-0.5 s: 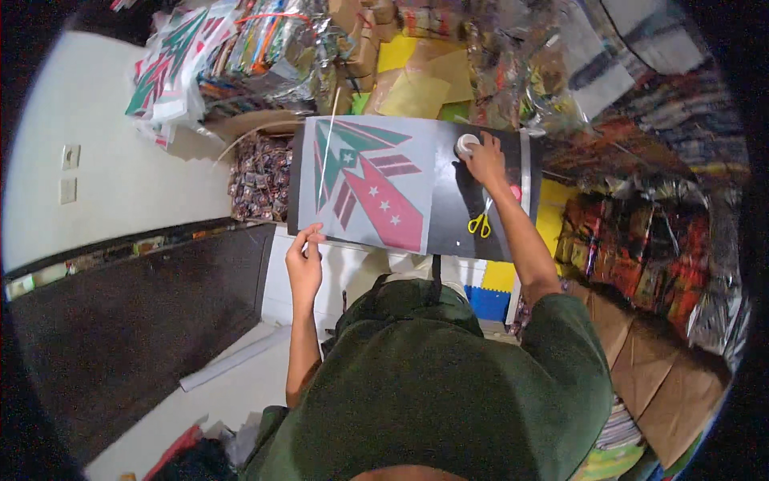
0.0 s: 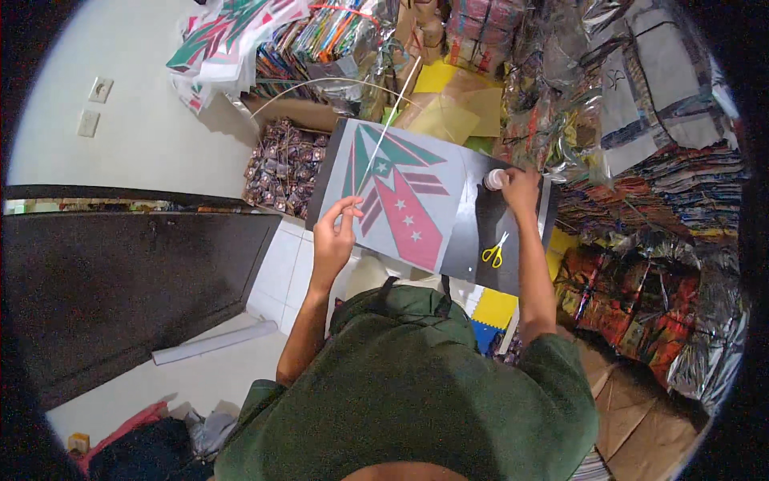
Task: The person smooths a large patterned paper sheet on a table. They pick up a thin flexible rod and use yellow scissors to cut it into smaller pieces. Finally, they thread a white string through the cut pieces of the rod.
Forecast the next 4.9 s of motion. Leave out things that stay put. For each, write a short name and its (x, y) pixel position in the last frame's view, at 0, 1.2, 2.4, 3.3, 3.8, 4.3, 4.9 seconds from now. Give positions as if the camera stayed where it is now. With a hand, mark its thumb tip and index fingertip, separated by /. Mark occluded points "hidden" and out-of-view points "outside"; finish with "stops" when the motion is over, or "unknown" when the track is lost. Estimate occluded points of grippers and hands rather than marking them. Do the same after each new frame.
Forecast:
thin bamboo kite frame with string: (387, 125) (352, 104) (358, 105) (370, 106) (345, 83) stops
small white glue jar: (495, 179) (475, 180) stops
left hand: (350, 208)/(358, 200) (298, 176)/(312, 170) (294, 179)/(308, 176) (298, 176)/(312, 174) (299, 173)/(313, 169) (296, 175)/(310, 169) (294, 178)/(304, 171)
right hand: (502, 171)/(508, 171) (322, 181)/(313, 145) (322, 199)/(296, 166) (332, 201)/(322, 159) (301, 194)/(306, 165) (296, 193)/(300, 168) (294, 195)/(299, 169)

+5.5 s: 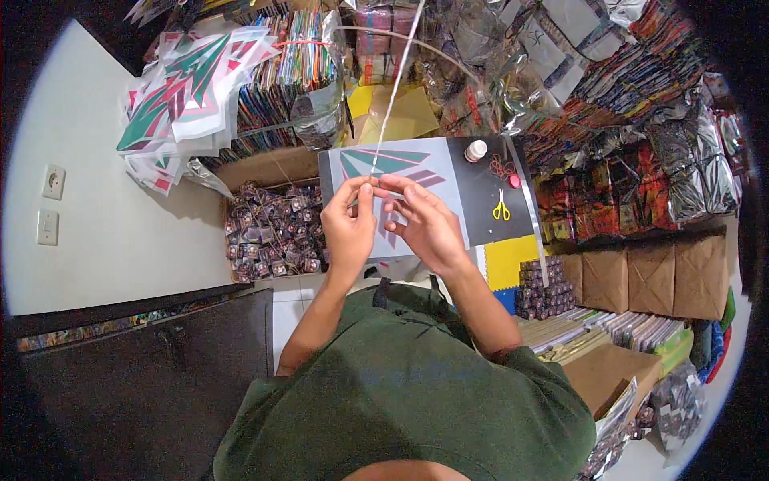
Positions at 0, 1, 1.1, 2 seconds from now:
thin bamboo kite frame with string: (396, 84) (400, 84) (390, 81) (428, 87)
left hand: (368, 184)/(376, 182) (368, 185)/(370, 179) (366, 184)/(369, 180) (393, 181)/(398, 175)
right hand: (409, 187)/(386, 178) (390, 193)/(373, 175) (388, 194)/(372, 176) (435, 211)/(435, 161)

